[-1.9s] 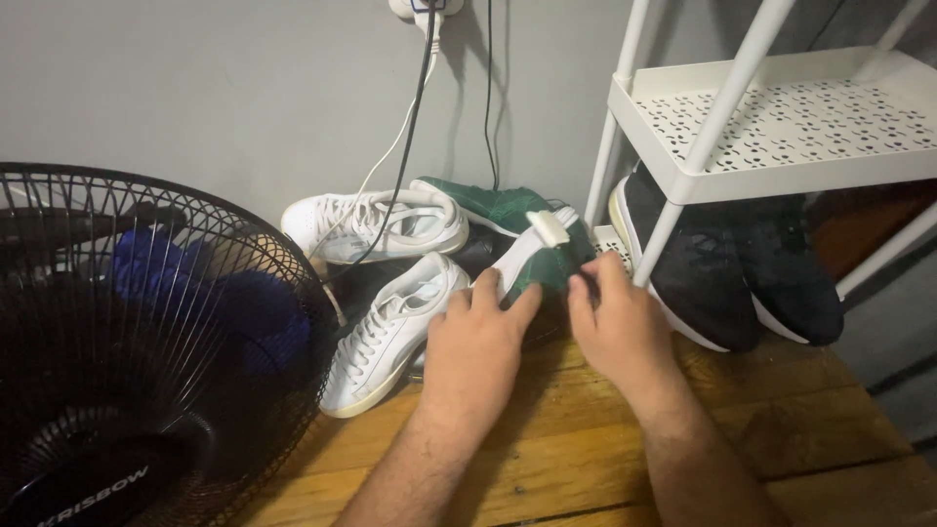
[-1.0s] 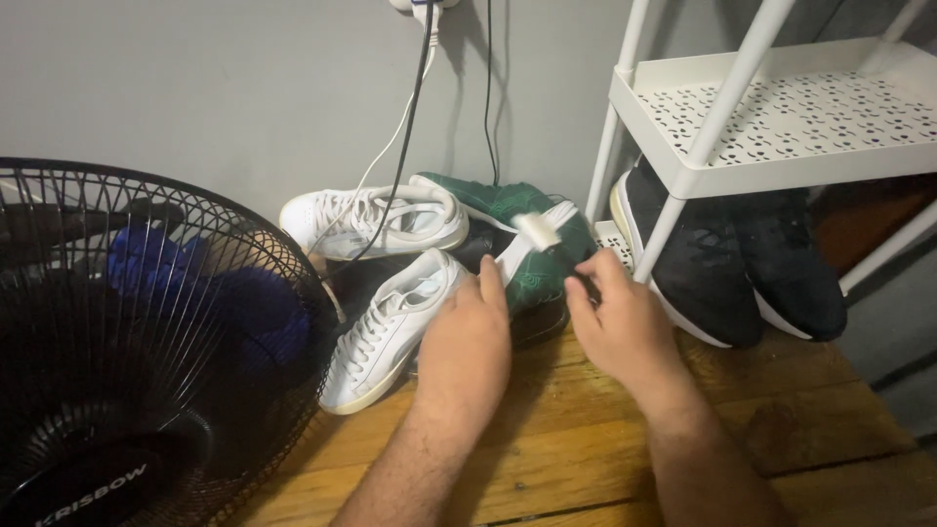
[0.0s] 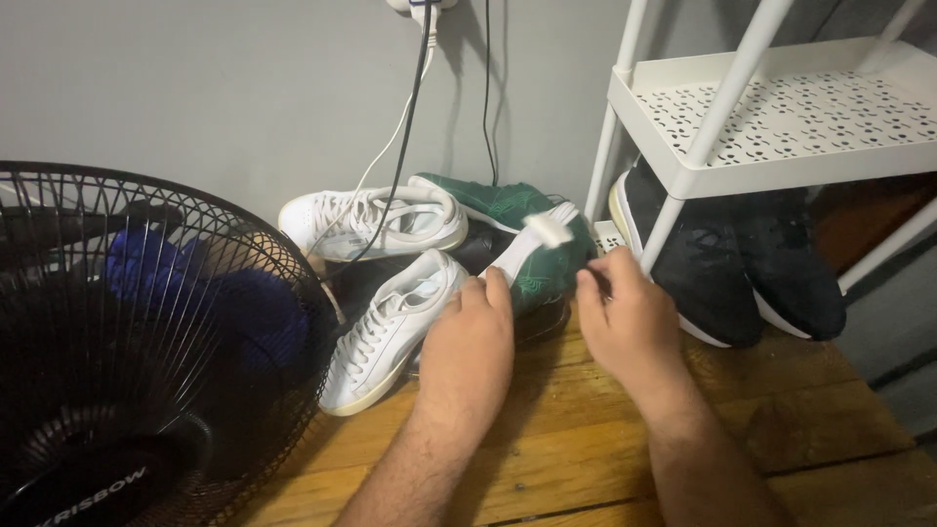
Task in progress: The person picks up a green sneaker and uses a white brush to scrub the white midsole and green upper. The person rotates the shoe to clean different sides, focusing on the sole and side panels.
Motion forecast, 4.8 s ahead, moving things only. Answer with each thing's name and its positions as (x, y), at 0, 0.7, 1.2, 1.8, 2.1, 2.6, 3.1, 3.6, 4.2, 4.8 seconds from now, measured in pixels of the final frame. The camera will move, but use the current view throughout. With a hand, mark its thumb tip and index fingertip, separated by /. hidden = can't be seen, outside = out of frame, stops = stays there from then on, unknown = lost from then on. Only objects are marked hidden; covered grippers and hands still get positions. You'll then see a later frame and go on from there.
white brush with black handle: (567, 252) (543, 266) (561, 253) (582, 246) (583, 245) (544, 262) (551, 257) stops
right hand: (579, 279)/(587, 269) (568, 289)/(576, 277) (577, 281)/(587, 268) (585, 276)/(594, 247) (594, 275)/(597, 250) (560, 292)/(554, 264) (566, 292)/(563, 266) (568, 289)/(563, 261) (569, 286)/(570, 260) (568, 281)/(568, 256)

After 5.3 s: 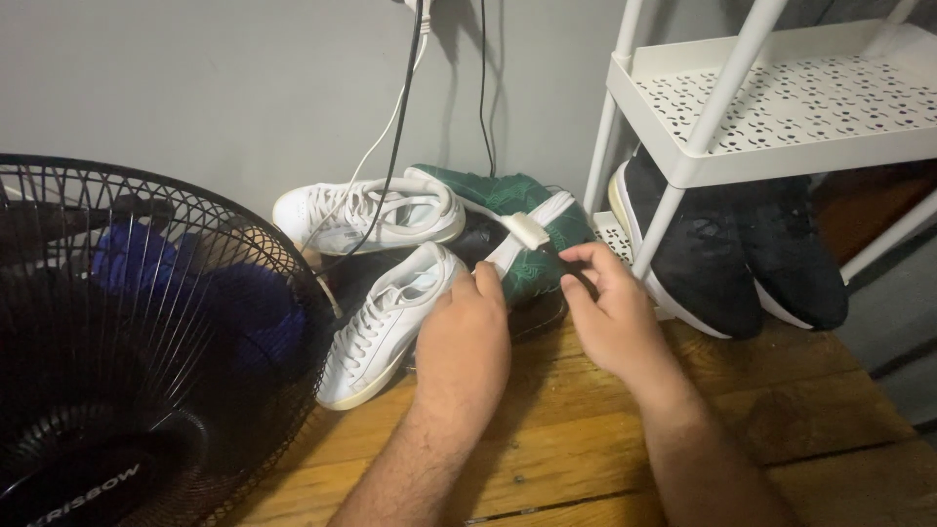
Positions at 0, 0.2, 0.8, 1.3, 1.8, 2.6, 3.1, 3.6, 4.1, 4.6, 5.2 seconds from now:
green sneaker with white sole: (537, 252) (538, 250) (534, 254) (536, 253) (558, 236) (544, 245) (573, 244) (557, 219) (545, 215) stops
white brush with black handle: (548, 250) (539, 258) (556, 243) (577, 232) (624, 215) (625, 250) (698, 278) (568, 270) (574, 249) (575, 219) (548, 244)
left hand: (499, 316)/(476, 272) (498, 316)/(477, 273) (489, 320)/(480, 299) (481, 315)/(476, 290) (515, 316)/(491, 287) (558, 322)/(489, 225) (547, 299)/(501, 220) (535, 302)/(478, 228) (532, 298)/(471, 225) (536, 293)/(477, 231) (531, 293)/(486, 255)
right hand: (571, 279)/(563, 255) (567, 288)/(553, 265) (575, 269)/(570, 250) (588, 254)/(588, 238) (583, 253)/(583, 244) (599, 285)/(586, 287) (658, 278)/(647, 284) (630, 263)/(630, 264) (584, 275)/(614, 256) (598, 239)/(608, 240) (569, 264)/(589, 274)

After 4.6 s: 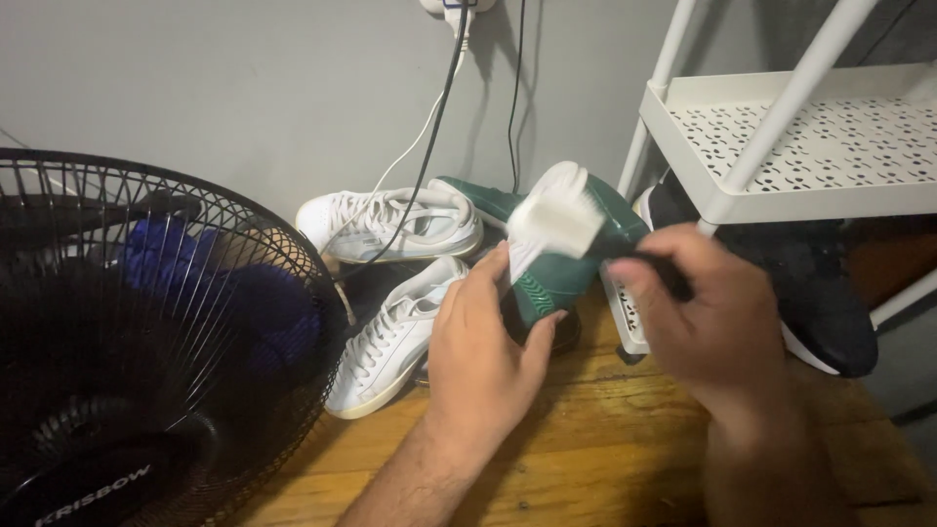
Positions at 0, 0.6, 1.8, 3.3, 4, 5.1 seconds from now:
green sneaker with white sole: (565, 246) (566, 240) (567, 238) (563, 250) (564, 250) (588, 233)
white brush with black handle: (600, 246) (570, 268) (571, 260) (606, 225) (602, 229) (602, 258)
left hand: (555, 317)/(500, 251) (550, 316)/(507, 275) (555, 314)/(503, 262) (555, 315)/(500, 251) (558, 317)/(501, 252) (572, 316)/(510, 239)
right hand: (623, 268)/(632, 269) (590, 291)/(609, 302) (590, 283)/(606, 290) (624, 258)/(634, 265) (620, 267)/(616, 270) (632, 287)/(638, 294)

